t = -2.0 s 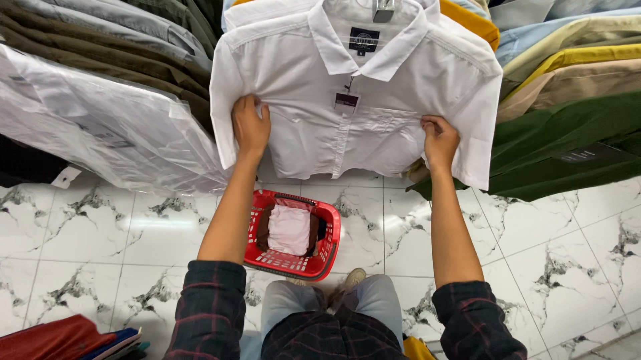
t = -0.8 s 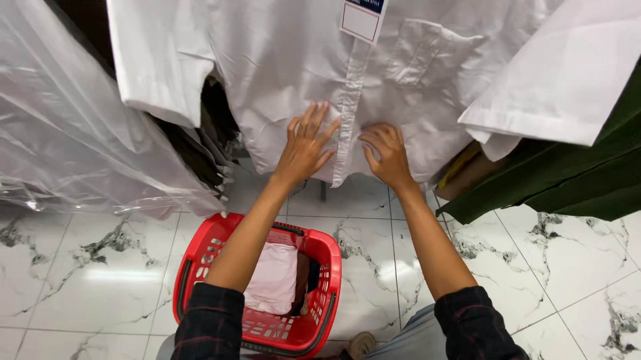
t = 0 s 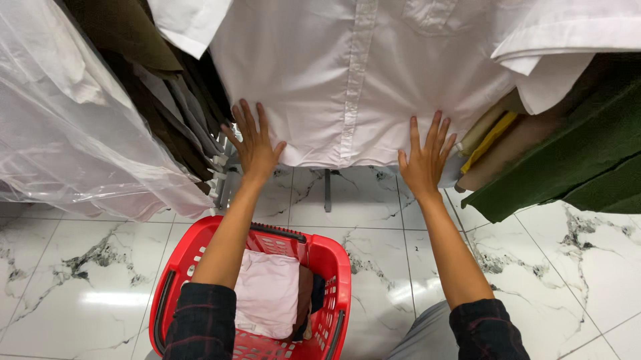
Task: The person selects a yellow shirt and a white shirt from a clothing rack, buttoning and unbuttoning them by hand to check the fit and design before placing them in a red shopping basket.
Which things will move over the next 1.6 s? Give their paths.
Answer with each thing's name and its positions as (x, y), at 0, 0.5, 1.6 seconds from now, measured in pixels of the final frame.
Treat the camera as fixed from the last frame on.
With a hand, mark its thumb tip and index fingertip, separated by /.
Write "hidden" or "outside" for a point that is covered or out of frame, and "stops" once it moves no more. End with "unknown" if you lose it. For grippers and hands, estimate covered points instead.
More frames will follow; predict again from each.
left hand: (289, 142)/(265, 105) (318, 152)/(308, 115) (270, 234)/(269, 240)
right hand: (399, 148)/(409, 118) (372, 163)/(368, 136) (363, 299)/(358, 300)

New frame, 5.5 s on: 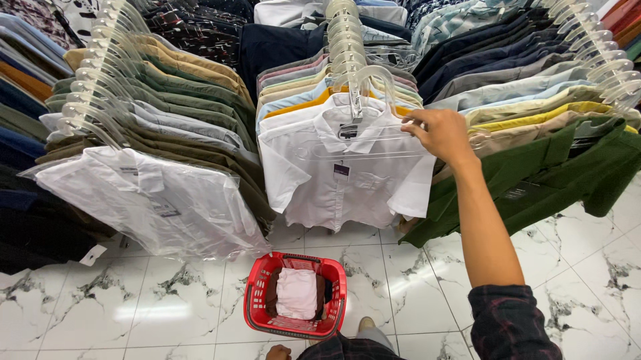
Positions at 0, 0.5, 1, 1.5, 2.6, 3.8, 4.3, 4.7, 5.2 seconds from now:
white shirt with bright blue tag: (296, 293) (296, 293) (296, 293) (296, 293) (299, 295) (317, 270) (327, 255) (329, 220) (313, 241)
clear plastic hanger: (366, 138) (342, 139) hidden hidden hidden (339, 136) stops
right hand: (402, 129)/(405, 124) (373, 146)/(378, 138) (351, 281)/(349, 283) (316, 311)/(315, 313) (300, 306)/(314, 298) (329, 273)/(308, 251) (343, 227)/(331, 218) (333, 217)/(326, 207) (330, 228)/(338, 210)

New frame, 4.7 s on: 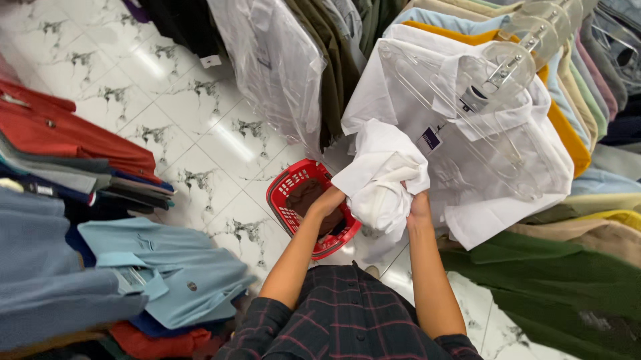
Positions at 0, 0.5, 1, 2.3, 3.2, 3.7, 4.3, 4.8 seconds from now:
white shirt with bright blue tag: (383, 180) (354, 184) (347, 181) (396, 177) (374, 171) (365, 164) (362, 162) (356, 160)
clear plastic hanger: (456, 112) (456, 112) (456, 112) (456, 112) (448, 108) (458, 170) (415, 189) (395, 163)
left hand: (349, 176)/(345, 171) (346, 166)/(348, 155) (340, 174)/(343, 153) (397, 135)/(384, 121) (402, 129)/(384, 125) (389, 101)/(368, 108) (391, 114)/(375, 116) (381, 158)/(381, 150)
right hand: (385, 180)/(388, 167) (374, 187)/(396, 178) (384, 189)/(391, 178) (447, 167)/(453, 141) (484, 135)/(488, 126) (490, 200)/(492, 195) (438, 213)/(437, 211) (395, 180)/(395, 175)

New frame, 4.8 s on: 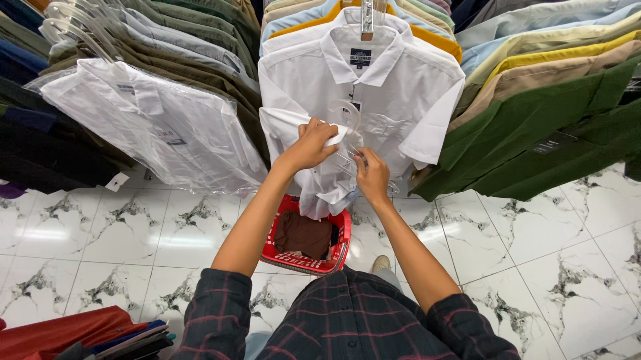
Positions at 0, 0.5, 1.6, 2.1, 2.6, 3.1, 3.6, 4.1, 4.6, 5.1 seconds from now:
white shirt with bright blue tag: (316, 165) (326, 167) (354, 154) (364, 146) (369, 138) (357, 120) (352, 126) (353, 122) (356, 116) (355, 121)
clear plastic hanger: (346, 145) (352, 137) (353, 118) (363, 92) (366, 88) (359, 61) (355, 72) stops
left hand: (335, 146)/(331, 141) (327, 134)/(329, 124) (324, 115)/(317, 112) (341, 104)/(335, 102) (316, 89)/(310, 86) (312, 77)/(293, 70) (307, 94)/(284, 71) (328, 135)/(329, 126) (333, 127)/(332, 121) (333, 125)/(330, 124)
right hand: (357, 155)/(354, 152) (369, 151)/(368, 147) (406, 129)/(408, 126) (397, 122)/(402, 107) (421, 97)/(414, 86) (405, 67)/(397, 53) (405, 95)/(402, 61) (339, 151)/(340, 148) (337, 124)/(345, 126) (346, 127)/(349, 129)

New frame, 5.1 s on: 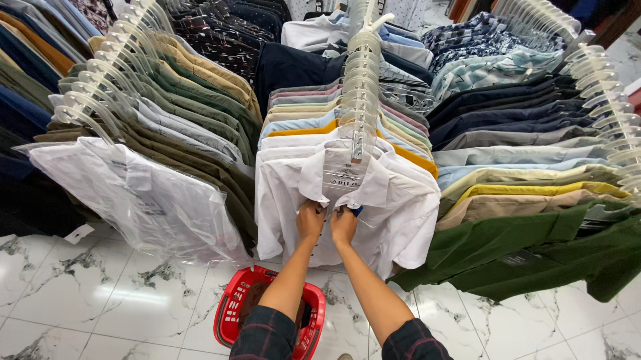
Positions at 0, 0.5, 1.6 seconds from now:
left hand: (323, 207)/(320, 205) (321, 221)/(323, 216) (322, 226)/(323, 223)
right hand: (334, 209)/(337, 211) (330, 224)/(333, 222) (326, 224)/(330, 219)

